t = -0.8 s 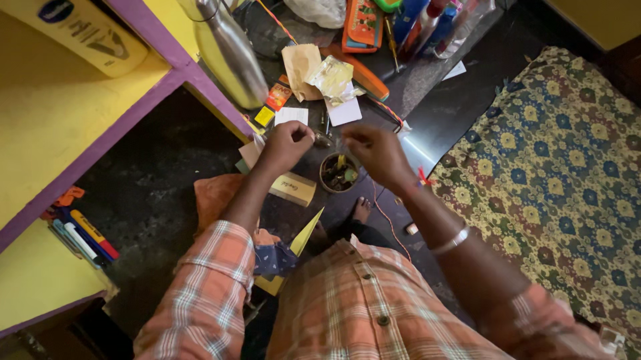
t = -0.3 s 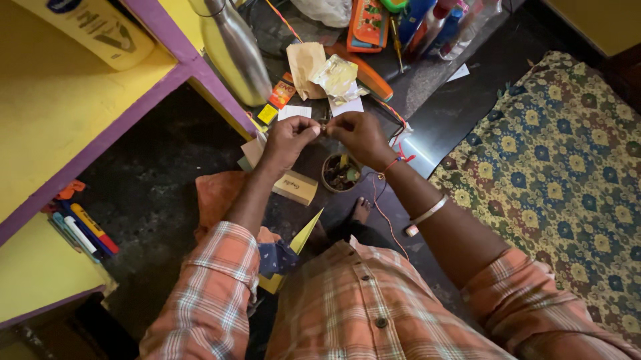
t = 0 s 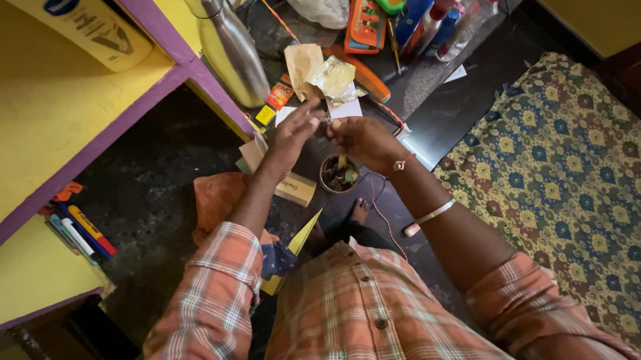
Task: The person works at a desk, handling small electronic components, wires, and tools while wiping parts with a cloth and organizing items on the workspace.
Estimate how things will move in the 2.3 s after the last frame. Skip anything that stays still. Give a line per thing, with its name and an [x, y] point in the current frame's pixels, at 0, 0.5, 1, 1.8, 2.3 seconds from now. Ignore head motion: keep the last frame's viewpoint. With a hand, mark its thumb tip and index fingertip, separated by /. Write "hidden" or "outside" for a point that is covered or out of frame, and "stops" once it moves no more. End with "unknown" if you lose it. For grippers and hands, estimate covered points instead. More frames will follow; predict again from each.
left hand: [315, 122]/[316, 103] [317, 110]/[327, 110] stops
right hand: [338, 127]/[334, 130] [332, 117]/[330, 114] [327, 122]/[322, 104] [340, 113]/[334, 112] [341, 111]/[334, 113]

